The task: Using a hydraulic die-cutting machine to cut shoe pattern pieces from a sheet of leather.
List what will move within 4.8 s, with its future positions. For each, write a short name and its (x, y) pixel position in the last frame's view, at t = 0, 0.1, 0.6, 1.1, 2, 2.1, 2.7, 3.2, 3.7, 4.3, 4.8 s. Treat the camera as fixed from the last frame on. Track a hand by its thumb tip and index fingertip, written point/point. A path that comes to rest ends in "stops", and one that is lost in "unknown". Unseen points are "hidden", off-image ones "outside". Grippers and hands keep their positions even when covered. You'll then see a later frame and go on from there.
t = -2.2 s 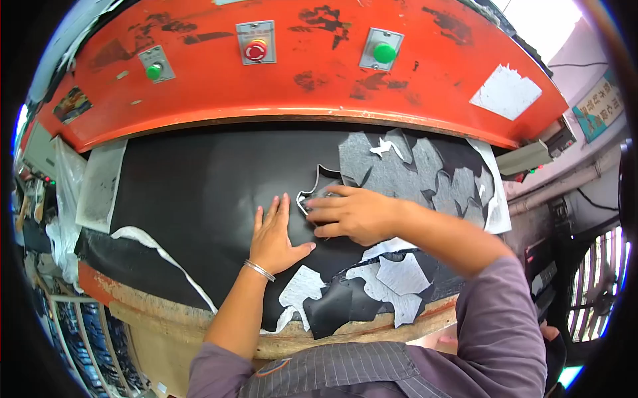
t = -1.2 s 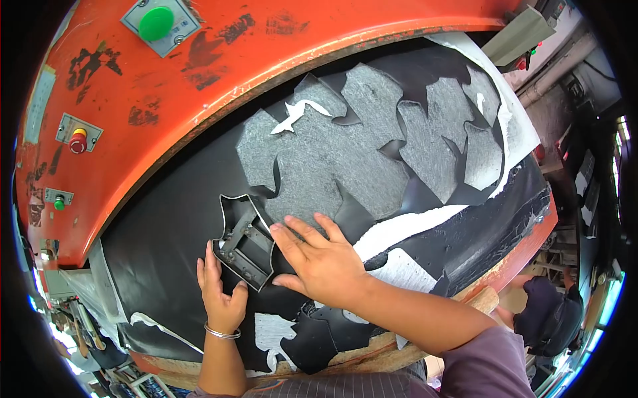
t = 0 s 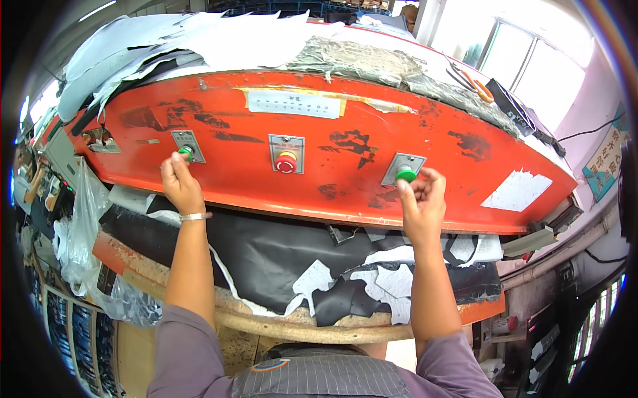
metal cutting die: (342, 234) (342, 234) (342, 234) (342, 234) (338, 271) (339, 272) (322, 272) (339, 199) (342, 195) (336, 192) (334, 202)
sliding press table with wooden handle: (314, 328) (314, 328) (314, 321) (315, 315) (308, 341) stops
large black leather sheet: (274, 249) (274, 249) (274, 249) (274, 249) (274, 249) (274, 249) (274, 249) (274, 249) (274, 249) (274, 249) (266, 222)
white-backed cut leather piece: hidden hidden hidden hidden (347, 305) (347, 306) (316, 301) (297, 310) stops
left hand: (180, 154)/(189, 158) (192, 139)/(195, 152) (307, 316)/(305, 311) (311, 314)/(302, 313) (359, 284)/(354, 260) (356, 286)/(351, 262) (317, 284)/(314, 277) (325, 243)/(308, 214) (329, 227)/(313, 201) (326, 217)/(311, 194) (327, 221)/(310, 197)
right hand: (399, 183)/(419, 171) (405, 170)/(422, 164) (326, 334)/(334, 313) (327, 300)/(334, 287) (356, 287)/(356, 269) (354, 289)/(354, 270) (324, 287)/(323, 269) (339, 223)/(331, 226) (345, 218)/(361, 201) (350, 205)/(361, 190) (352, 212)/(365, 196)

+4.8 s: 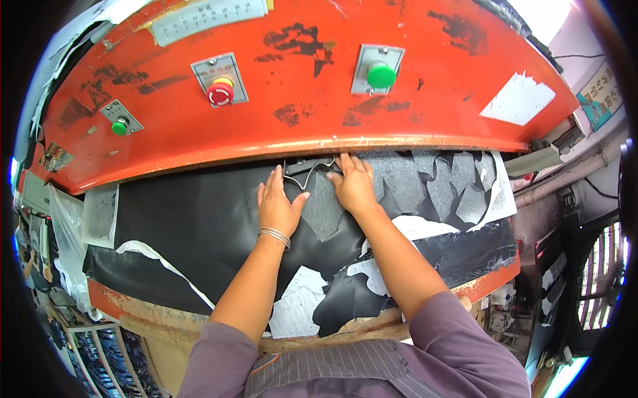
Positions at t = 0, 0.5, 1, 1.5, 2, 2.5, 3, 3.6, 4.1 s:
metal cutting die: (308, 169) (303, 171) (296, 173) (288, 176) (306, 159) (313, 291) (344, 209) (281, 208) (269, 202)
sliding press table with wooden handle: (319, 340) (316, 366) (284, 356) (272, 344) (260, 337) stops
large black leather sheet: (229, 219) (207, 210) stops
white-backed cut leather piece: hidden hidden hidden hidden hidden (288, 226) (319, 217) (332, 351) (331, 341)
left hand: (305, 195)/(277, 169) (88, 171)/(103, 183) (262, 357)/(259, 354) (250, 341)/(249, 336) (260, 277)/(258, 249) (304, 240)/(281, 200) (315, 205)/(301, 185) (330, 333)/(323, 322) (264, 244)/(233, 188)
right hand: (334, 175)/(347, 151) (410, 126)/(429, 118) (308, 367)/(309, 350) (293, 332)/(303, 310) (292, 160)/(311, 147) (319, 290)/(315, 276) (341, 234)/(341, 226) (297, 234)/(288, 231) (288, 233)/(301, 196)

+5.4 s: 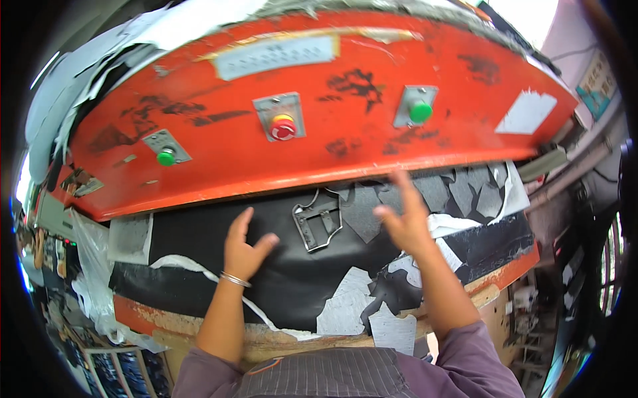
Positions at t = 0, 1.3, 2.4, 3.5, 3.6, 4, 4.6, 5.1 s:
metal cutting die: (318, 220) (318, 220) (323, 257) (302, 175) (301, 176) (300, 173) (302, 177) (295, 181)
sliding press table with wooden handle: (314, 345) (313, 351) (309, 347) (309, 347) (309, 347) (309, 347) (311, 341) (309, 326)
large black leather sheet: (274, 229) (274, 229) (274, 229) (274, 229) (274, 229) (274, 229) (237, 216) (220, 234)
left hand: (271, 239)/(248, 211) (306, 361)/(300, 353) (319, 281)/(309, 255) (300, 211)/(277, 188) (298, 211)/(275, 189) (283, 209)/(275, 186) (281, 208)/(275, 186) (163, 140)/(168, 151)
right hand: (374, 210)/(399, 170) (318, 354)/(328, 334) (334, 283)/(334, 271) (330, 189)/(331, 164) (330, 191)/(331, 163) (333, 191)/(335, 160) (332, 193)/(334, 162) (403, 95)/(413, 93)

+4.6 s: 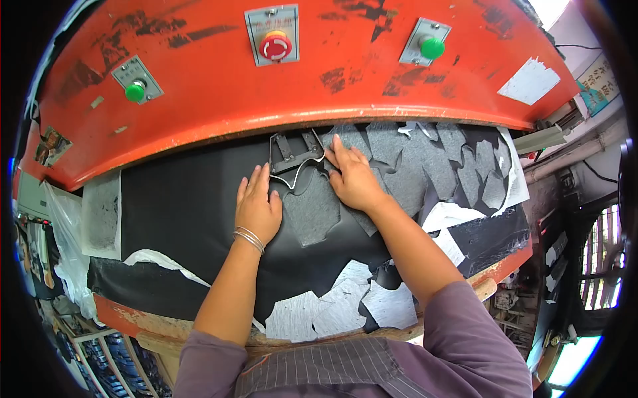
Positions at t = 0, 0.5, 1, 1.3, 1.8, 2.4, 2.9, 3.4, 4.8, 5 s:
metal cutting die: (297, 154) (299, 167) (299, 167) (299, 167) (296, 155) (359, 284) (393, 235) (260, 227) (266, 205) (265, 207)
sliding press table with wooden handle: (314, 343) (315, 334) (303, 322) (302, 321) (295, 349) stops
large black leather sheet: (219, 204) (201, 233) (201, 233) (201, 233) (201, 233) (201, 233) (201, 233) (201, 233) (201, 233) (197, 193)
white-backed cut leather piece: hidden hidden hidden hidden hidden (306, 165) (362, 277) (351, 317) stops
left hand: (272, 192)/(264, 165) (122, 118)/(130, 131) (286, 319)/(279, 319) (287, 321)/(283, 319) (270, 241)/(278, 230) (326, 171)/(287, 151) (350, 281)/(347, 280) (269, 269)/(240, 240) (263, 259)/(227, 200) (262, 259)/(229, 202)
right hand: (332, 173)/(335, 137) (439, 71)/(448, 70) (317, 331)/(315, 313) (324, 331)/(321, 313) (280, 173)/(305, 151) (391, 259)/(374, 243) (394, 237)/(390, 229) (292, 244)/(284, 241) (291, 240)/(295, 216) (291, 241)/(294, 218)

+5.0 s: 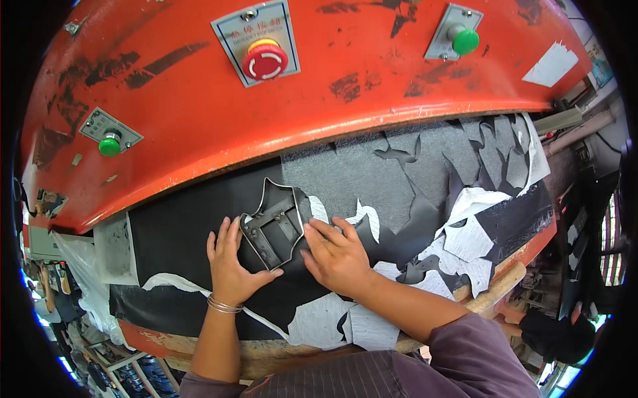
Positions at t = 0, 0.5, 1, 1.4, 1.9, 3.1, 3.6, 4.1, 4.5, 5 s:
metal cutting die: (273, 225) (255, 247) (255, 247) (255, 247) (255, 247) (261, 324) (248, 183) (251, 172) (245, 171) (248, 176)
sliding press table with wooden handle: (324, 355) (324, 369) (307, 389) (292, 355) (289, 357) stops
large black leather sheet: (199, 219) (261, 289) (193, 233) (193, 233) (193, 233) (193, 233) (193, 233) (193, 233) (193, 233) (189, 225)
white-backed cut leather piece: hidden hidden hidden hidden hidden (288, 311) (324, 316) stops
left hand: (279, 274)/(236, 221) (255, 271)/(220, 239) (154, 283)/(160, 302) (283, 358)/(279, 355) (264, 325)/(271, 321) (288, 320)/(282, 287) (252, 272)/(232, 239) (271, 214)/(230, 182) (260, 212)/(226, 185) (263, 217)/(228, 189)
right hand: (307, 254)/(307, 230) (309, 249)/(320, 209) (530, 115)/(562, 84) (309, 363)/(305, 348) (250, 294)/(278, 266) (285, 327)/(280, 301) (277, 199)/(272, 199) (285, 186)/(290, 145) (285, 184)/(292, 147) (289, 191)/(298, 150)

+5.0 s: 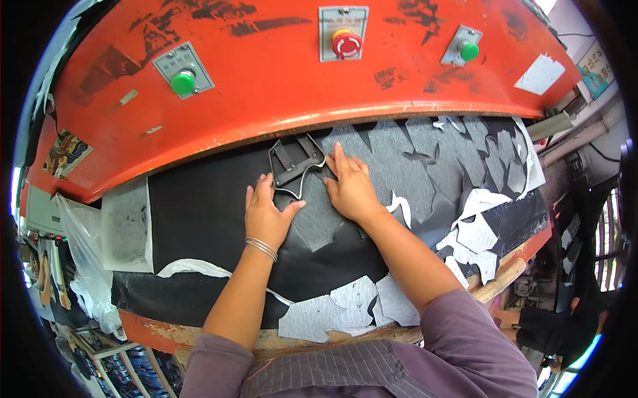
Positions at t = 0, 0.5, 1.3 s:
metal cutting die: (297, 163) (281, 158) hidden
sliding press table with wooden handle: (319, 347) (302, 335) (285, 324)
large black leather sheet: (224, 209) (249, 208) (249, 208)
left hand: (301, 205)/(268, 176) (202, 125)/(198, 128) (293, 309)/(289, 310)
right hand: (327, 182)/(339, 145) (482, 54)/(498, 46) (323, 316)/(319, 302)

